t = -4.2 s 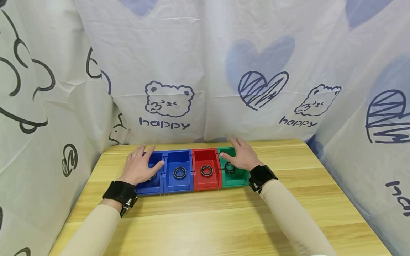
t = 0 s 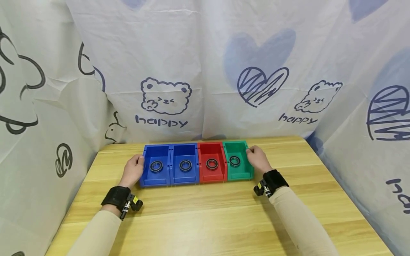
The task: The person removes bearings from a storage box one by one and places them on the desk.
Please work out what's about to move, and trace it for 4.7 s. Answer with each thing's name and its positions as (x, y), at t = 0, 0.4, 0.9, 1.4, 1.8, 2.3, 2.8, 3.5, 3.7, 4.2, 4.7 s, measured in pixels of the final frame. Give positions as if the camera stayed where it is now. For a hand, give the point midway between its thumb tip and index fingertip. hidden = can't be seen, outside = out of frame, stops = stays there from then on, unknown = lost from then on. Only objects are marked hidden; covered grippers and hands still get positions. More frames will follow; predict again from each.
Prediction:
left hand: (140, 156) (140, 156) (140, 157) (140, 157) (140, 157) (139, 156) (150, 152) (163, 164) stops
right hand: (246, 148) (222, 137) (180, 151) (169, 160) stops

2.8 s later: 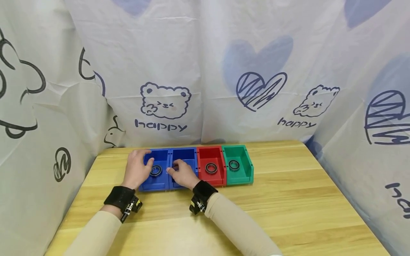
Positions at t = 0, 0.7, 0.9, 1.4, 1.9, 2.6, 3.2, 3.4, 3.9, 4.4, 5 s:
black and silver ring bearing: (156, 171) hidden hidden hidden hidden hidden (159, 170) (157, 176) (158, 196) (160, 207) (158, 210)
left hand: (149, 156) (162, 168) (162, 168) (162, 170) (162, 170) (162, 170) (159, 173) (158, 178) (160, 198) (160, 211) (159, 212)

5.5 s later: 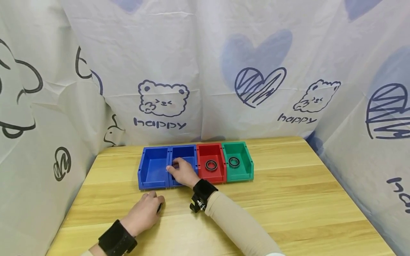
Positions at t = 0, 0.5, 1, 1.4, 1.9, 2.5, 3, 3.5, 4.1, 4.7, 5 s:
left hand: (159, 210) (161, 191) (162, 166) (163, 159) stops
right hand: (167, 164) (168, 164) (168, 165) (168, 165) (169, 165) (173, 164) (175, 169) stops

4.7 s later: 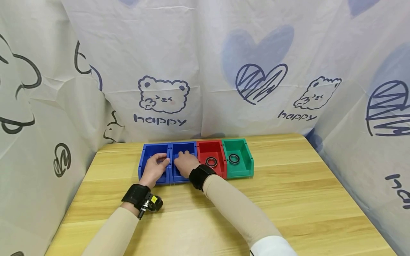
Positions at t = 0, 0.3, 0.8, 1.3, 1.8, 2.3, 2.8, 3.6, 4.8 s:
black and silver ring bearing: hidden (180, 170) (181, 168) (180, 187) (180, 198) stops
left hand: (166, 157) (166, 156) (166, 156) (166, 157) (166, 157) (166, 157) (165, 155) (185, 146) (195, 156)
right hand: (176, 165) (175, 164) (176, 169) (175, 189) (176, 201) stops

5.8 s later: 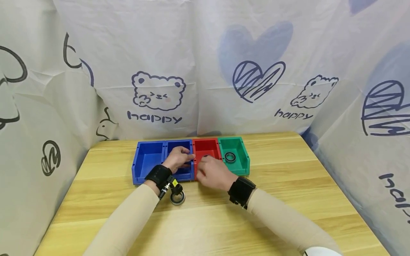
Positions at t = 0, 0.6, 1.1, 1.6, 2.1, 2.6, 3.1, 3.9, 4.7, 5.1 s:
black and silver ring bearing: (206, 157) hidden hidden (200, 163) (202, 163) (206, 180) (208, 193) stops
left hand: (190, 155) (191, 154) (191, 154) (190, 154) (190, 154) (190, 154) (190, 154) (191, 154) (197, 141) (212, 147)
right hand: (197, 174) (198, 163) (199, 164) (199, 164) (198, 163) (200, 181) (202, 194) (202, 197) stops

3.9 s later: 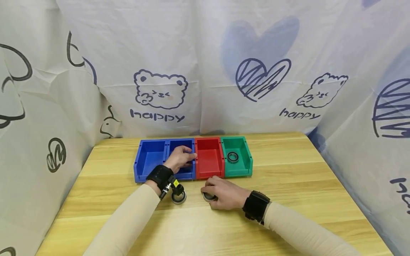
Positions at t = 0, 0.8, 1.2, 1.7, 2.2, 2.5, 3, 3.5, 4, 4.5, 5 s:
left hand: (193, 153) (199, 140) (214, 146) (223, 148) (223, 151) (222, 151) (223, 152) (222, 152) stops
right hand: (203, 197) (204, 197) (204, 197) (204, 198) (204, 198) (204, 199) (211, 195) (229, 162) (226, 157) stops

